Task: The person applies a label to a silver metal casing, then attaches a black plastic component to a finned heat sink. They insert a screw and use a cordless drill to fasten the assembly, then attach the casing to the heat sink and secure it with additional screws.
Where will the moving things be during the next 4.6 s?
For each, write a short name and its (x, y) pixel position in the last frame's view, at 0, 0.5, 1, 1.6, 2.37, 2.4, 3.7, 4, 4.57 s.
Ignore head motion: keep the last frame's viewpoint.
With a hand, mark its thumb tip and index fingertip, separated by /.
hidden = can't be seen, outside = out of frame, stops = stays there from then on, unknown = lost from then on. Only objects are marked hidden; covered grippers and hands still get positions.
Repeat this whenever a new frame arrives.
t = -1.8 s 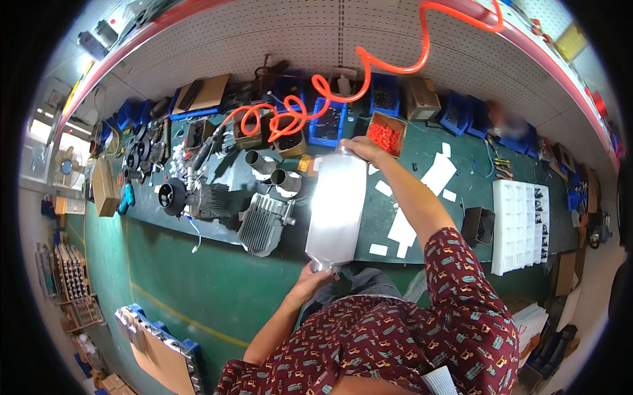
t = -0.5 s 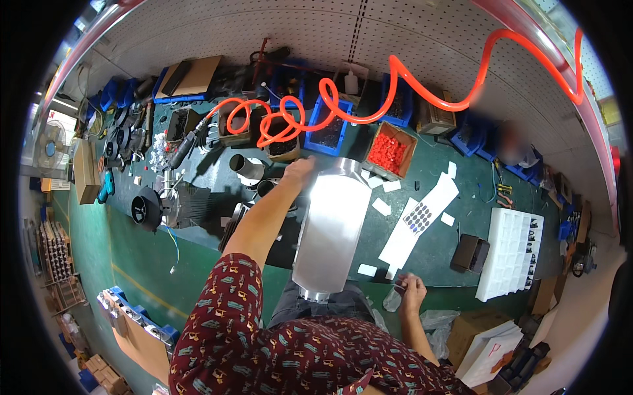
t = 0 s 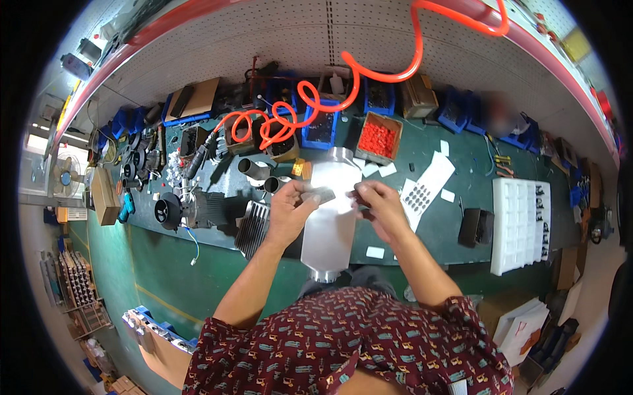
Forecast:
yellow warning label: (302, 169) (302, 169) (302, 169) (299, 166) (295, 161) (299, 165) (297, 256) (292, 260) (288, 264)
silver-white printed label: (321, 196) (346, 222) (389, 214) (448, 200) stops
left hand: (317, 197)/(315, 190) (342, 217)/(339, 215) (302, 181)/(301, 178) (290, 171)/(291, 167) (297, 160)/(294, 160) (300, 160)/(298, 161) (289, 253)/(288, 252) (281, 255)/(282, 254) (279, 259)/(280, 257)
right hand: (362, 187)/(355, 189) (356, 209)/(347, 216) (403, 213)/(401, 215) (425, 248)/(420, 252) (412, 211)/(408, 211) (407, 205)/(403, 204) (299, 246)/(296, 249) (290, 248)/(286, 253) (285, 254)/(285, 260)

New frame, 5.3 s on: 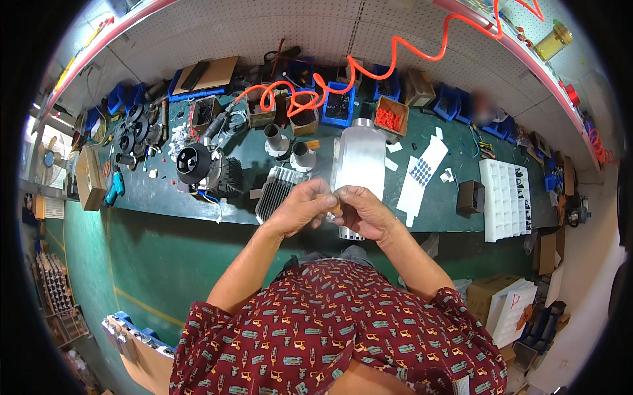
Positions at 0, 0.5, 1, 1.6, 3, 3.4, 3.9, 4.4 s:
yellow warning label: (335, 208) (334, 202) (337, 205) (343, 189) (377, 164) (367, 153) (364, 141) (363, 140)
left hand: (335, 196)/(328, 201) (334, 192)/(329, 197) (337, 197)/(332, 201) (338, 177)/(341, 186) (358, 167)/(355, 170) (353, 158)/(349, 163) (351, 146)/(345, 150) (351, 147)/(344, 150)
right hand: (340, 189)/(331, 198) (343, 188)/(338, 182) (342, 193)/(339, 178) (351, 192)/(349, 186) (385, 171)/(385, 171) (373, 159)/(374, 159) (373, 147)/(382, 142) (373, 148)/(382, 143)

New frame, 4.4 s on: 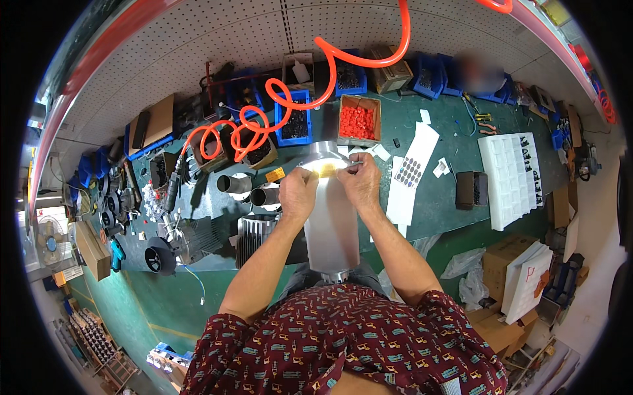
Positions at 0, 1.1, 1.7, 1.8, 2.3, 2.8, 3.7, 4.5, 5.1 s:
left hand: (315, 176)/(309, 179) (316, 176)/(310, 180) (292, 206)/(286, 213) (292, 225)/(286, 231) (296, 222)/(292, 225) (291, 232)/(288, 235) (292, 239)/(291, 241) (296, 169)/(293, 172) (309, 166)/(306, 166)
right hand: (341, 171)/(353, 161) (340, 171)/(351, 160) (376, 178)/(376, 183) (376, 184)/(377, 188) (358, 187)/(359, 181) (384, 194)/(389, 188) (376, 174)/(372, 166) (332, 198)/(330, 181) (334, 173)/(327, 152)

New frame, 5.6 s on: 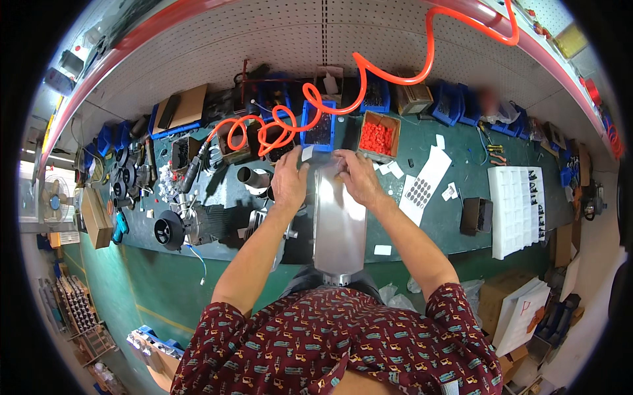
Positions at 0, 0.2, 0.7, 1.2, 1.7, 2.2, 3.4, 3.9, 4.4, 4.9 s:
yellow warning label: (339, 176) (339, 176) (339, 176) (347, 177) (355, 188) (343, 188) (344, 180) (345, 180) (343, 179) (347, 174)
white label backing paper: (307, 153) (307, 168) stops
left hand: (307, 165)/(304, 157) (335, 182)/(331, 175) (330, 181)/(327, 174) (336, 179)/(332, 172) (346, 190)/(343, 178) (330, 189)/(323, 174) (331, 181)/(326, 186) (332, 181)/(325, 185) (332, 176)/(318, 186) (302, 240)/(296, 251)
right hand: (344, 172)/(337, 155) (344, 175)/(339, 157) (341, 151)/(342, 148) (342, 156)/(340, 152) (340, 156)/(339, 152) (355, 188)/(357, 184) (357, 181)/(362, 181) (358, 181)/(363, 179) (359, 173)/(368, 176) (398, 214)/(394, 224)

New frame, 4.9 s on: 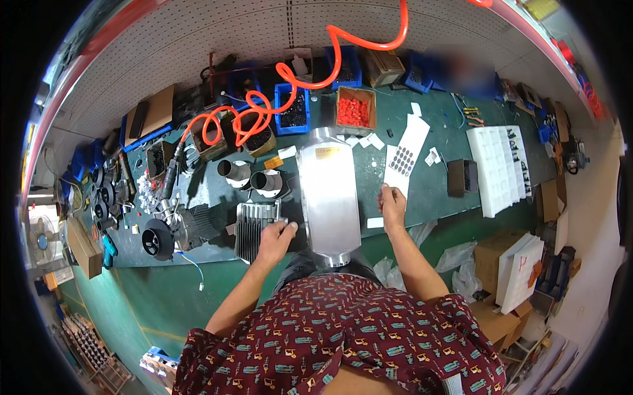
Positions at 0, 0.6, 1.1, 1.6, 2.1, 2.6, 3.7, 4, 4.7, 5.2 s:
silver metal casing cover: (329, 197) (319, 198) (362, 187) (411, 173) stops
silver casing base with oval hole: hidden hidden (325, 195) (325, 195) (325, 195) (325, 195) (325, 195) (325, 195) (337, 217) (322, 212)
finned heat sink assembly with black fan and wires: (179, 231) (179, 231) (179, 231) (179, 231) (179, 231) (191, 236) (256, 205) (314, 204) (328, 204) (324, 201)
yellow warning label: (327, 152) (309, 153) (360, 131) (436, 146) hidden hidden (439, 156) stops
left hand: (293, 225)/(289, 237) (322, 265)/(322, 267) (353, 256)/(336, 247) (395, 215)/(379, 194) (205, 254)/(228, 246) (193, 246)/(209, 218) (197, 192)/(214, 173) (301, 166)/(256, 144) (341, 173)/(297, 145) (297, 235)/(294, 235)
right hand: (385, 185)/(382, 195) (316, 130)/(313, 132) (379, 110)/(371, 110) (439, 132)/(435, 139) (331, 118)/(326, 111) (175, 233)/(170, 214) (269, 245)/(256, 254) (289, 249)/(280, 258) (350, 234)/(344, 245) (346, 229)/(353, 231)

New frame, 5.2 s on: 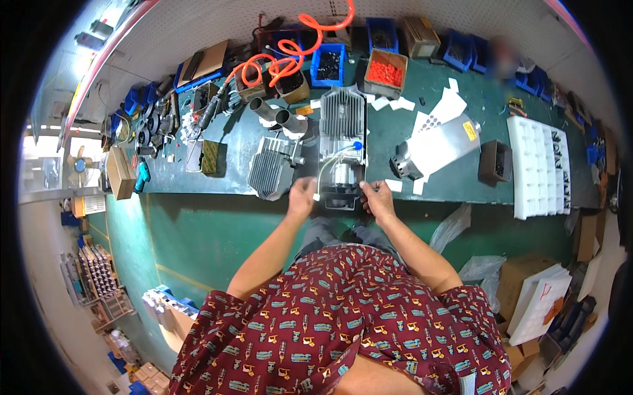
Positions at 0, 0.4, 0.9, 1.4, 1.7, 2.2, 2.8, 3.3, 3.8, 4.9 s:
silver casing base with oval hole: (342, 163) (347, 155) (351, 148) (343, 155) stops
small screw: hidden hidden hidden hidden hidden hidden hidden (239, 103) (300, 129) hidden
left hand: (313, 180)/(312, 181) (325, 177)/(324, 177) (330, 177)/(324, 175) (246, 175)/(248, 175) (240, 131)/(242, 127) (266, 89)/(267, 89) (261, 80)/(264, 74) (239, 101)/(239, 99) (297, 131)/(300, 133) (324, 173)/(317, 176)
right hand: (362, 183)/(369, 188) (362, 180)/(371, 183) (366, 178)/(375, 183) (394, 185)/(396, 188) (411, 203)/(412, 205) (392, 278)/(393, 280) (394, 249)/(395, 250) (345, 131)/(347, 127) (304, 134)/(306, 127) (385, 152)/(381, 150)

